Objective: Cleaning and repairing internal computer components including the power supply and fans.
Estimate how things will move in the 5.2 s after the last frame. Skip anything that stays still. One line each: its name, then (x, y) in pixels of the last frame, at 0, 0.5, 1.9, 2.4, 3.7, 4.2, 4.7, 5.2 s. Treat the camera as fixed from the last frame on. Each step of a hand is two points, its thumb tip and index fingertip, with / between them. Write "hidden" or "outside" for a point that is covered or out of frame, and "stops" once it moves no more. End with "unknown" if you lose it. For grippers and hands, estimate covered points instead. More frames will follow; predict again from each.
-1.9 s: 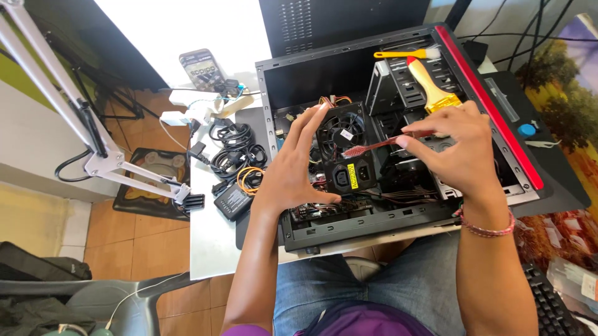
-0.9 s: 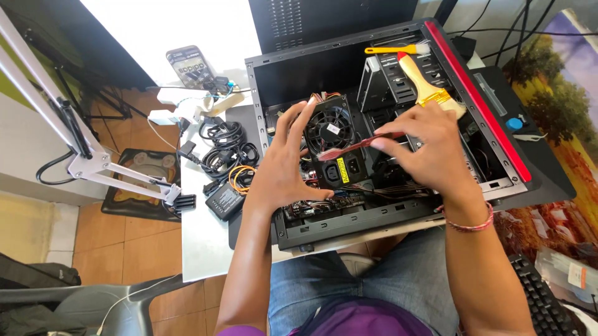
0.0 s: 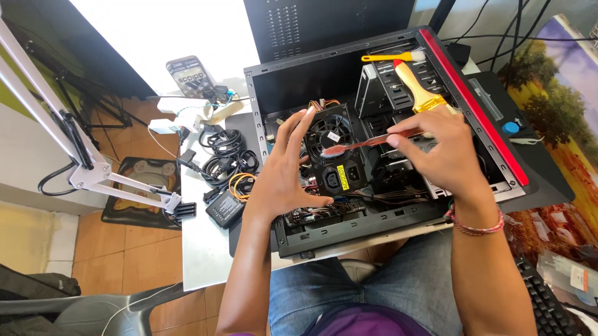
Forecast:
red toothbrush: (370, 142) (379, 139) (381, 145) (384, 144) (385, 135) (380, 135) (366, 137) (372, 134)
right hand: (391, 141)/(395, 131) (400, 138)/(405, 128) (403, 143)/(407, 132) (406, 143)/(412, 131) (401, 139)/(395, 126) (397, 142)/(387, 126) (379, 142)/(371, 125) (386, 141)/(392, 134)

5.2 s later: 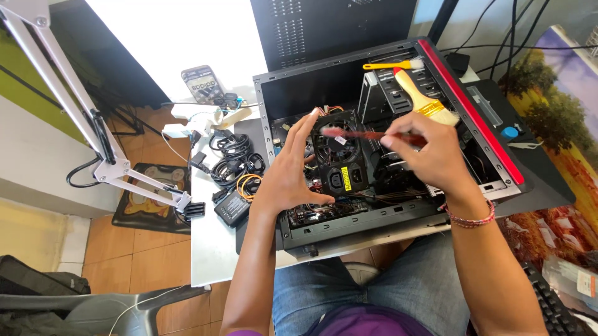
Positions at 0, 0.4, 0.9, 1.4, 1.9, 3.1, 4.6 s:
red toothbrush: (372, 135) (367, 146) (368, 149) (367, 151) (364, 145) stops
right hand: (386, 141)/(391, 135) (382, 148)/(385, 143) (382, 152)/(383, 142) (380, 153)/(382, 144) (386, 146)/(380, 136) (388, 145)/(381, 132) (383, 146)/(376, 136)

